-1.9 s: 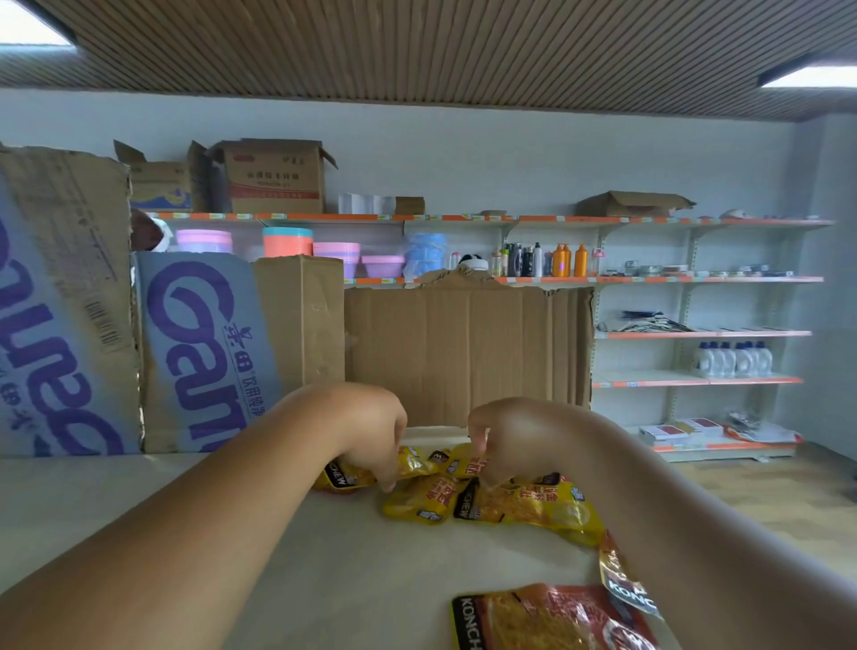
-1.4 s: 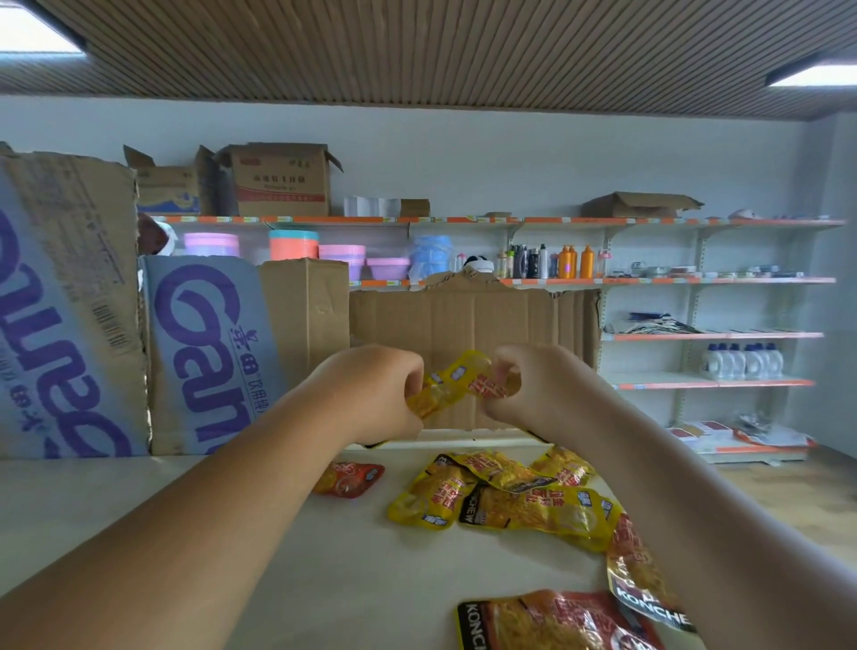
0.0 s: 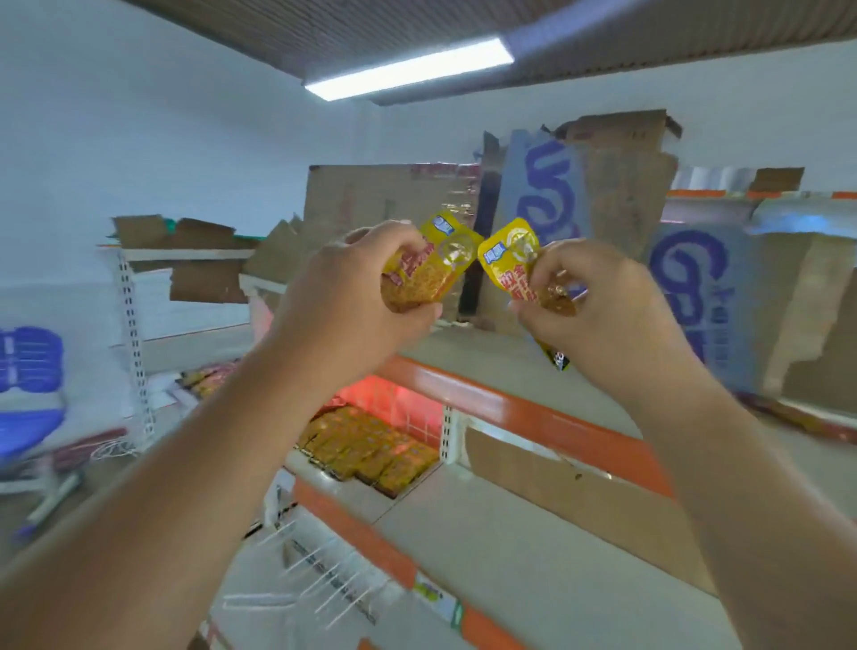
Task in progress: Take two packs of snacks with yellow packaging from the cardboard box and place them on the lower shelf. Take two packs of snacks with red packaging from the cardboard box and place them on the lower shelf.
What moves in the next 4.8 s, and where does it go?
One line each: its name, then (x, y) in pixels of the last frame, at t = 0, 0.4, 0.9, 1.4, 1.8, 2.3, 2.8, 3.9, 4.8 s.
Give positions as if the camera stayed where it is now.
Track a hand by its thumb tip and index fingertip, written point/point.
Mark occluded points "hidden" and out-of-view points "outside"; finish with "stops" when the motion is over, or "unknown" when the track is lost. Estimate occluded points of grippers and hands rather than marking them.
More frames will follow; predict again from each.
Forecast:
yellow snack pack: (426, 272) (199, 306) (215, 334) (295, 374) (336, 409) (364, 457) (365, 462) (331, 410) (331, 410)
yellow snack pack: (525, 284) (291, 311) (268, 344) (324, 371) (354, 409) (377, 463) (383, 473) (362, 446) (362, 446)
left hand: (438, 312)/(423, 252) (259, 343)/(242, 289) (242, 362)/(231, 322) (304, 394)/(298, 364) (346, 424)/(344, 397) (372, 466)/(378, 438) (374, 471)/(381, 444) (355, 362)/(366, 349) (343, 245)/(361, 230)
right hand: (509, 312)/(535, 298) (316, 329)/(341, 323) (275, 355)/(293, 353) (324, 385)/(335, 379) (354, 420)/(363, 419) (379, 465)/(394, 471) (380, 477)/(400, 478) (365, 359)/(373, 356) (414, 244)/(418, 243)

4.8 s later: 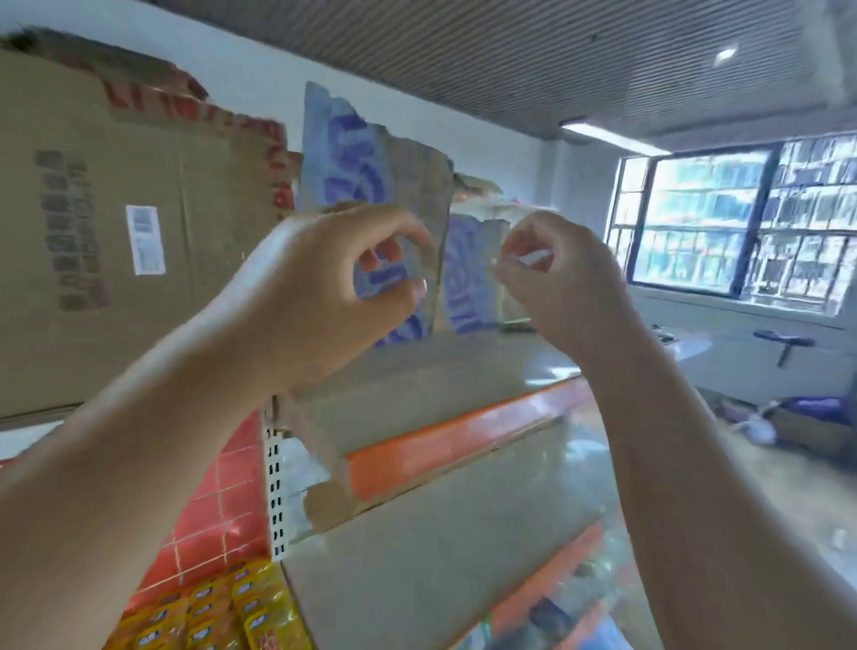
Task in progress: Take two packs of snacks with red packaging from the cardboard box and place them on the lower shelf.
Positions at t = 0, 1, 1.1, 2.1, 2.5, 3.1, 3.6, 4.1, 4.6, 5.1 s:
red snack pack: hidden (628, 319) (628, 319) (507, 344) (491, 351) (492, 333) (509, 296) (519, 281) (539, 279) (509, 294)
red snack pack: hidden (747, 328) (747, 328) (624, 348) (574, 362) (562, 322) (560, 284) (561, 267) (579, 256) (558, 260)
left hand: (419, 280)/(429, 246) (758, 278)/(729, 269) (729, 276)/(705, 267) (553, 339)/(546, 332) (549, 344)/(530, 332) (549, 326)/(535, 312) (561, 297)/(553, 272) (574, 283)/(566, 255) (615, 284)/(607, 250) (623, 310)/(615, 262)
right hand: (492, 259)/(503, 258) (841, 297)/(854, 295) (808, 293)/(817, 291) (623, 343)/(629, 332) (584, 337)/(572, 337) (589, 321)/(583, 304) (584, 290)/(585, 273) (587, 279)/(600, 266) (618, 272)/(628, 258) (607, 287)/(625, 266)

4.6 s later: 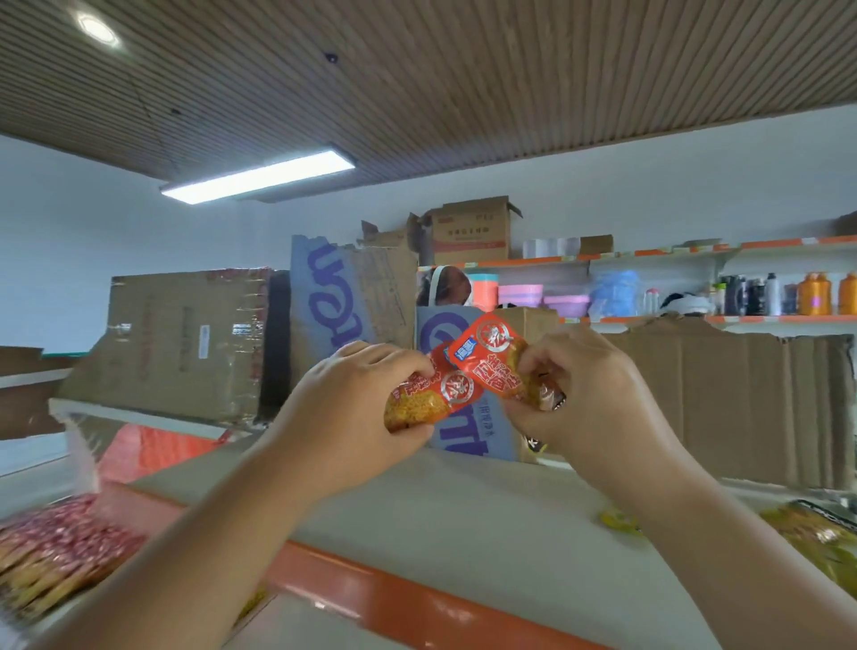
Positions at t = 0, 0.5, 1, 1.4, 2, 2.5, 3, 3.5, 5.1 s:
red snack pack: (426, 398) (207, 408) outside outside outside (11, 502) (35, 550) (19, 575) (11, 575)
red snack pack: (501, 370) (296, 376) (23, 435) outside (22, 459) (58, 502) (45, 573) (42, 590) (38, 599)
left hand: (434, 429)/(429, 366) (175, 450)/(171, 386) outside outside outside (9, 506)/(12, 469) (24, 546)/(46, 515) (19, 559)/(49, 532) (58, 527)/(58, 535)
right hand: (506, 411)/(524, 385) (265, 420)/(280, 394) outside outside outside/(4, 449) (19, 508)/(48, 485) (12, 555)/(58, 530) (10, 569)/(60, 547) (85, 559)/(95, 556)

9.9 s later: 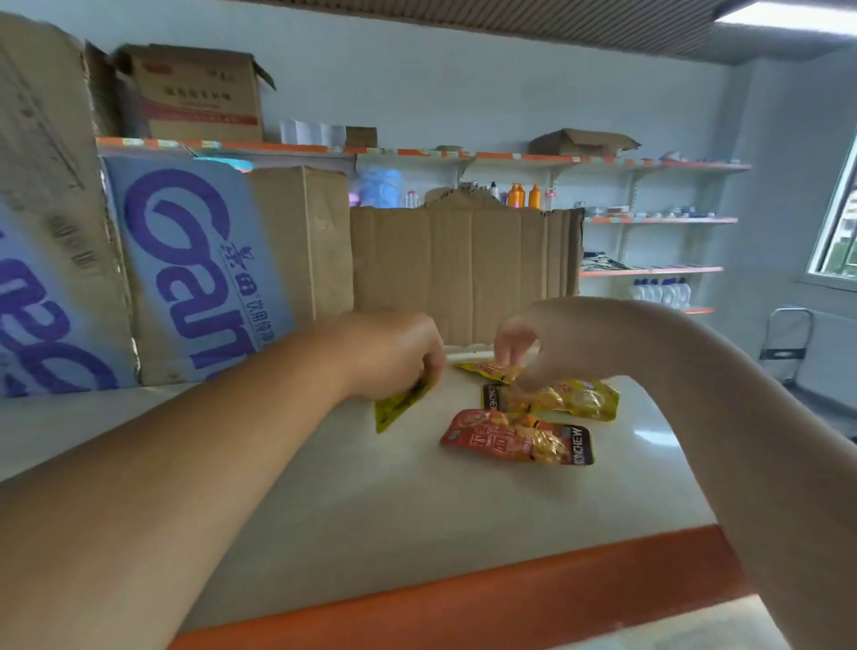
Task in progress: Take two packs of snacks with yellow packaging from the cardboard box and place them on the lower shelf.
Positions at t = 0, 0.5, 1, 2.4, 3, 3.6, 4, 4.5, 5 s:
yellow snack pack: (402, 398) (374, 412) (375, 413) (390, 342) (240, 240) hidden hidden hidden outside
yellow snack pack: hidden hidden (509, 379) (496, 314) (359, 214) hidden hidden hidden outside
left hand: (392, 366)/(423, 398) (354, 374)/(367, 411) (403, 433)/(378, 409) (394, 358)/(391, 336) (266, 298)/(245, 248) unknown
right hand: (504, 399)/(496, 371) (544, 401)/(512, 381) (521, 351)/(503, 365) (499, 345)/(503, 312) (385, 316)/(410, 248) unknown

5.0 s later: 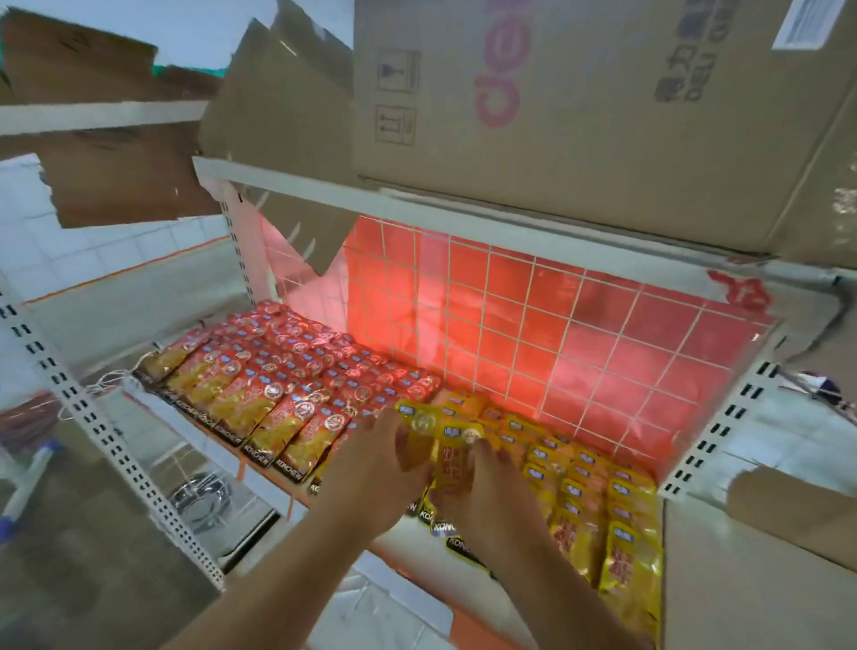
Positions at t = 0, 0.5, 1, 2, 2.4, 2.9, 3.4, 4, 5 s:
yellow snack pack: (414, 440) (411, 473) (403, 475) (334, 446) hidden hidden hidden hidden hidden
yellow snack pack: (454, 469) (441, 497) (427, 498) (366, 468) hidden hidden hidden hidden hidden
left hand: (432, 461)/(405, 443) (432, 495)/(416, 458) (425, 483)/(415, 458) (498, 353)/(514, 324) unknown
right hand: (431, 489)/(461, 458) (421, 500)/(462, 484) (419, 495)/(453, 481) (536, 351)/(557, 345) unknown

